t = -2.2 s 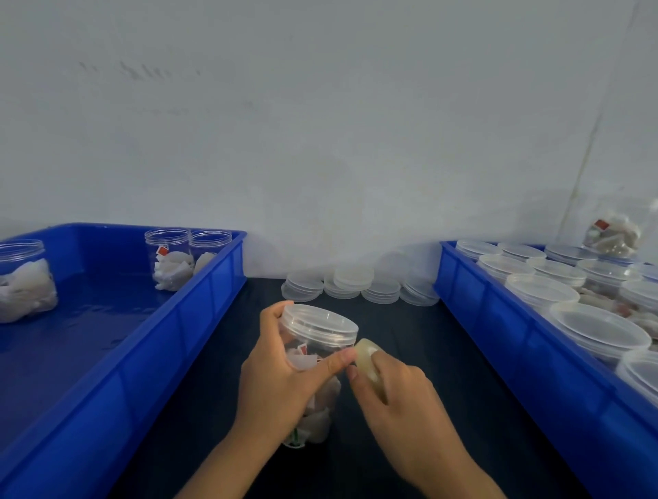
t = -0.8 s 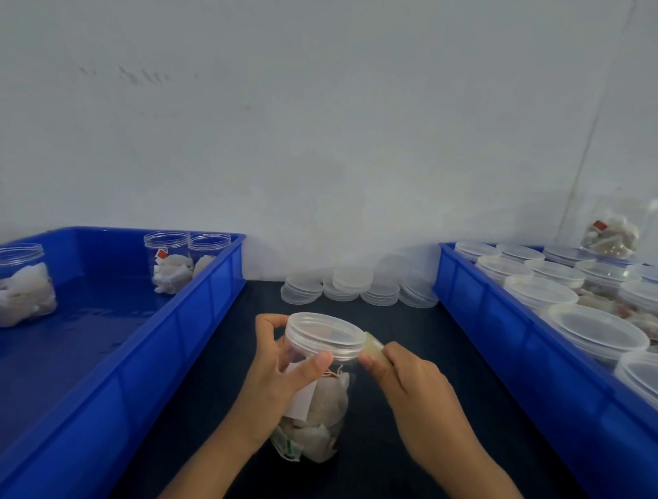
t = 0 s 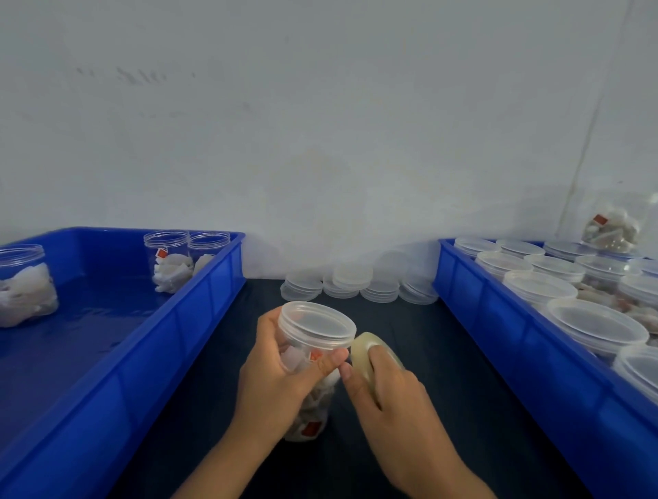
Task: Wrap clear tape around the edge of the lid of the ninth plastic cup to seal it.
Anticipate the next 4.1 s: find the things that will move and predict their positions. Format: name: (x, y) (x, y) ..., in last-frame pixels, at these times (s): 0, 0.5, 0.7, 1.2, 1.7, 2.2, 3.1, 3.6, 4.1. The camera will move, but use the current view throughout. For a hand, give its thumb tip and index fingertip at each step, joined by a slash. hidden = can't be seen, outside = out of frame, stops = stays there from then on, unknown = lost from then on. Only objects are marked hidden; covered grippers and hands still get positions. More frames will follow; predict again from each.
roll of clear tape: (377, 364) (386, 360) (397, 350) (384, 353) (383, 370) (366, 380) (364, 366) (361, 367) (356, 371)
left hand: (350, 358)/(305, 307) (356, 371)/(310, 316) (358, 372)/(319, 319) (345, 371)/(308, 316) (357, 388)/(306, 312) (346, 373)/(308, 307) (332, 368)/(309, 316) (346, 357)/(309, 297) (344, 370)/(296, 307)
right hand: (338, 360)/(356, 380) (358, 358)/(377, 378) (365, 359)/(371, 359) (365, 361)/(370, 368) (341, 373)/(358, 378) (359, 358)/(368, 388) (349, 352)/(359, 384) (342, 356)/(352, 390) (344, 364)/(351, 394)

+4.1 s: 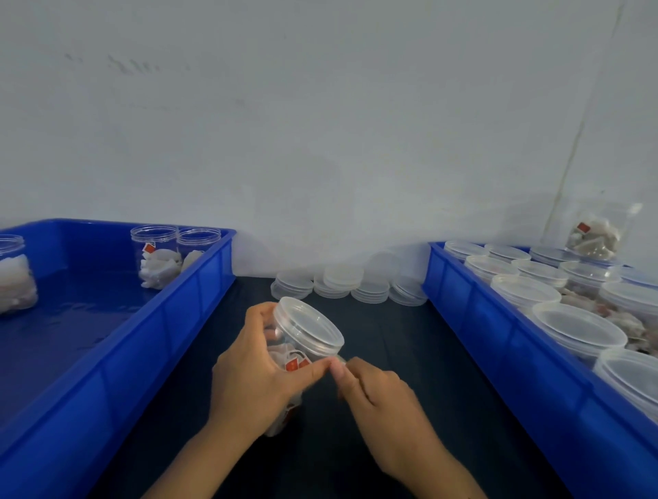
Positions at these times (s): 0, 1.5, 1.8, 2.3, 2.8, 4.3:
roll of clear tape: (347, 370) (357, 369) (356, 376) (356, 367) (361, 360) (358, 380)
left hand: (336, 368)/(288, 305) (331, 351)/(301, 296) (340, 373)/(293, 309) (313, 357)/(287, 310) (311, 372)/(302, 315) (348, 372)/(301, 302)
right hand: (336, 363)/(340, 393) (333, 355)/(353, 388) (326, 365)/(349, 393) (338, 378)/(348, 394) (337, 367)/(356, 385) (332, 360)/(352, 392)

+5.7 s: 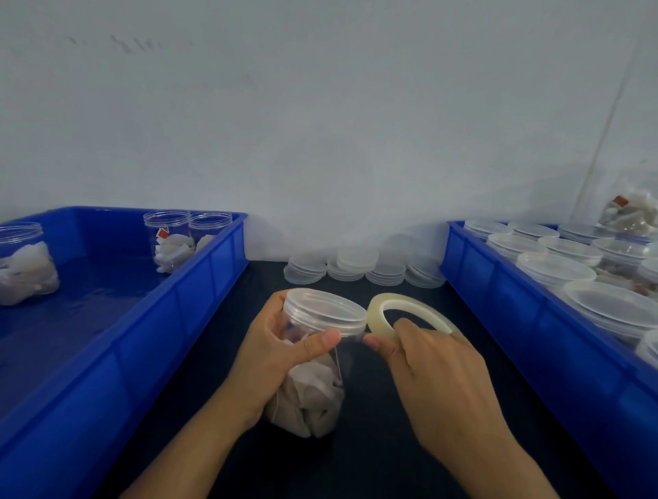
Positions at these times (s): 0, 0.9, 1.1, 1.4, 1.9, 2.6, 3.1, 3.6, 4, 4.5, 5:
roll of clear tape: (409, 326) (387, 336) (388, 338) (381, 348) (400, 335) (378, 345) (376, 348) (376, 350) (375, 347) (379, 353) (390, 343)
left hand: (347, 346)/(319, 298) (335, 350)/(308, 297) (331, 341)/(317, 300) (364, 350)/(317, 294) (357, 352)/(320, 294) (326, 315)/(313, 283) (308, 295)/(315, 281) (372, 369)/(305, 266) (361, 360)/(309, 288) (372, 367)/(314, 289) (373, 367)/(316, 279)
right hand: (377, 349)/(386, 359) (350, 339)/(373, 353) (358, 338)/(380, 359) (348, 338)/(370, 363) (365, 335)/(371, 333) (353, 337)/(366, 361) (351, 335)/(360, 362) (354, 338)/(367, 370) (350, 346)/(370, 371) (359, 344)/(365, 367) (361, 343)/(365, 356)

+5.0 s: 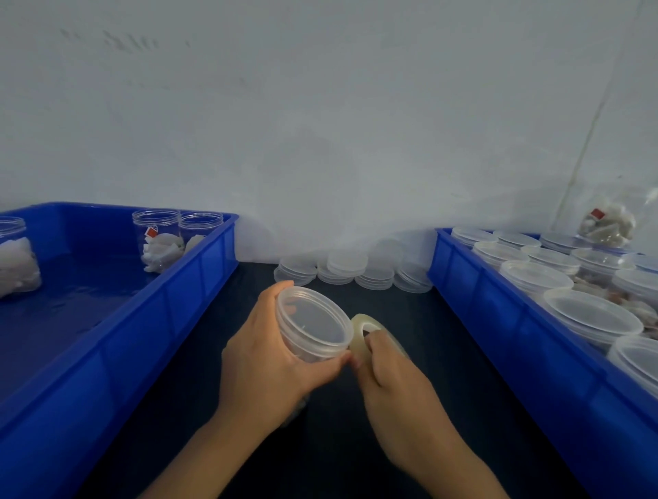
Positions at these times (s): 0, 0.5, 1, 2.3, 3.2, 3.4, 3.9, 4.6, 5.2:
clear lidded plastic cup of tea bags: (302, 354) (303, 354) (306, 351) (311, 352) (301, 346) (308, 347) (308, 343) (322, 342) (320, 347)
roll of clear tape: (377, 346) (368, 345) (365, 350) (373, 347) (358, 344) (370, 341) (364, 337) (378, 344) (375, 346)
left hand: (360, 368)/(306, 282) (358, 371)/(308, 287) (360, 366)/(318, 288) (373, 362)/(308, 287) (356, 352)/(291, 280) (357, 351)/(293, 269) (358, 355)/(319, 303) (376, 360)/(328, 308) (372, 364)/(320, 311)
right hand: (349, 345)/(353, 358) (352, 342)/(353, 362) (346, 344)/(350, 361) (362, 341)/(364, 356) (346, 341)/(343, 361) (347, 343)/(348, 359) (347, 337)/(353, 361) (367, 343)/(374, 358) (360, 342)/(370, 357)

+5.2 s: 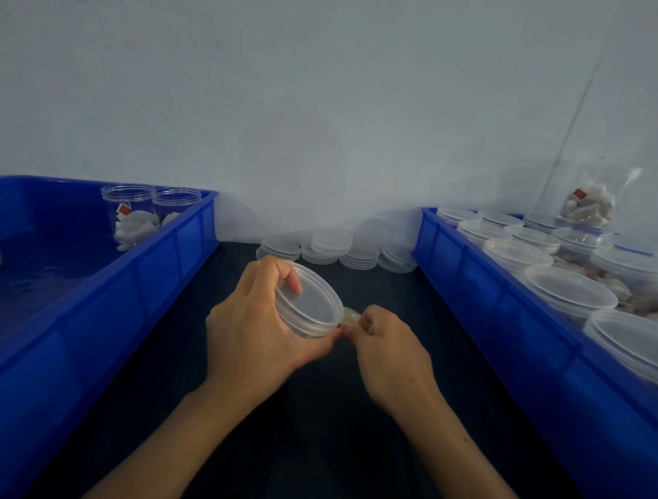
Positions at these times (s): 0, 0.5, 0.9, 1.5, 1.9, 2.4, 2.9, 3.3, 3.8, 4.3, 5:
clear lidded plastic cup of tea bags: (298, 323) (293, 325) (271, 322) (278, 320) (276, 324) (279, 326) (279, 325) (288, 327) (288, 316) (280, 305) (270, 310)
roll of clear tape: (356, 323) (357, 321) (330, 317) (339, 316) (347, 315) (349, 307) (343, 309) (350, 316) (354, 314) (356, 288) (359, 288)
left hand: (351, 339)/(298, 287) (341, 342)/(294, 289) (335, 333)/(256, 247) (328, 335)/(272, 265) (329, 337)/(278, 246) (327, 332)/(274, 242) (335, 334)/(285, 262) (345, 337)/(287, 263) (344, 338)/(287, 254) (338, 327)/(276, 241) (324, 321)/(260, 252)
right hand: (341, 319)/(351, 334) (343, 317)/(353, 332) (324, 319)/(324, 336) (321, 320)/(330, 340) (329, 315)/(337, 324) (333, 310)/(339, 321) (328, 315)/(335, 325) (336, 313)/(345, 331) (329, 309)/(338, 328) (349, 282)/(353, 307) (345, 300)/(349, 310)

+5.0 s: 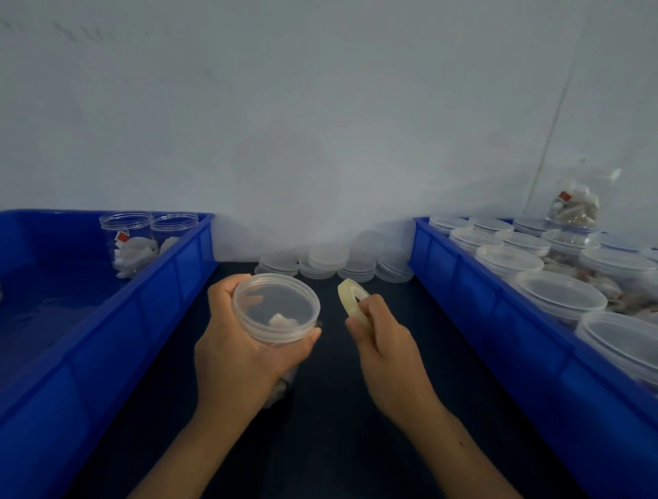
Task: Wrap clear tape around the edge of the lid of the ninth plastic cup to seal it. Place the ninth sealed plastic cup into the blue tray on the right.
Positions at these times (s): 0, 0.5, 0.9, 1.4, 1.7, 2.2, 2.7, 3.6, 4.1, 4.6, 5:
clear lidded plastic cup of tea bags: (273, 332) (267, 348) (281, 355) (287, 357) (284, 356) (285, 357) (285, 357) (292, 355) (306, 354) (307, 352) (326, 331)
roll of clear tape: (358, 303) (341, 329) (336, 349) (336, 349) (336, 349) (336, 349) (336, 349) (336, 349) (336, 349) (336, 349) hidden
left hand: (326, 340)/(260, 276) (302, 330)/(248, 287) (301, 332)/(255, 288) (322, 340)/(263, 294) (311, 346)/(260, 291) (313, 345)/(262, 290) (322, 348)/(269, 293) (265, 319)/(272, 295) (329, 401)/(301, 312) (327, 397)/(291, 303) (354, 371)/(324, 291)
right hand: (345, 316)/(350, 326) (345, 347)/(340, 342) (306, 326)/(315, 278) (314, 325)/(317, 328) (321, 324)/(321, 331) (321, 320)/(320, 328) (315, 330)/(318, 330) (314, 328)/(320, 323) (285, 369)/(322, 299) (284, 382)/(328, 295) (306, 347)/(342, 279)

